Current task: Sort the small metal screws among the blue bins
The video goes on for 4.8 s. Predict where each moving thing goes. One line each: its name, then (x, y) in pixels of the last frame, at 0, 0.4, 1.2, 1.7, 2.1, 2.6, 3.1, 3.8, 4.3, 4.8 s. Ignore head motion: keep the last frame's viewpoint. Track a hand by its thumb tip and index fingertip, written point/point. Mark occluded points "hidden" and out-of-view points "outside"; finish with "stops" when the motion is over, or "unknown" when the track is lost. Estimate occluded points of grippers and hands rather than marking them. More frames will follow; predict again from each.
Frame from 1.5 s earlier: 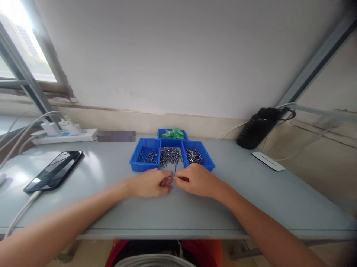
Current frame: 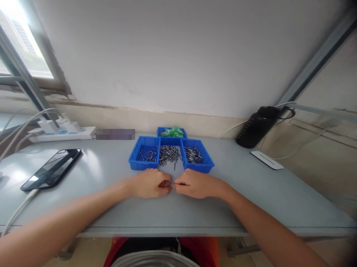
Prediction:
small metal screw: (172, 185) (173, 178) (170, 177) (171, 175) (171, 176) (170, 183) (170, 186) (170, 184) (171, 179) (177, 175)
left hand: (168, 189)/(162, 190) (169, 188)/(162, 188) (169, 187)/(167, 186) (170, 185)/(167, 185) (170, 185)/(164, 186) (168, 186)/(162, 189) (168, 188)/(162, 190) (168, 187)/(165, 188) (170, 187)/(167, 186) (170, 178)/(166, 183)
right hand: (177, 187)/(190, 191) (177, 180)/(186, 185) (173, 176)/(180, 185) (174, 175)/(181, 182) (174, 176)/(181, 183) (174, 183)/(183, 191) (174, 188)/(184, 197) (174, 184)/(181, 191) (174, 178)/(181, 182) (179, 174)/(185, 183)

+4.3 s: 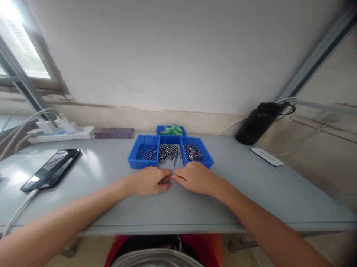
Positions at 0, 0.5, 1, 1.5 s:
small metal screw: (170, 177) (176, 173) (175, 172) (176, 166)
left hand: (170, 185)/(166, 184) (169, 176)/(166, 181) (170, 174)/(168, 175) (169, 174)/(165, 176)
right hand: (174, 176)/(181, 180) (179, 172)/(185, 181) (177, 174)/(180, 179) (180, 166)/(181, 170)

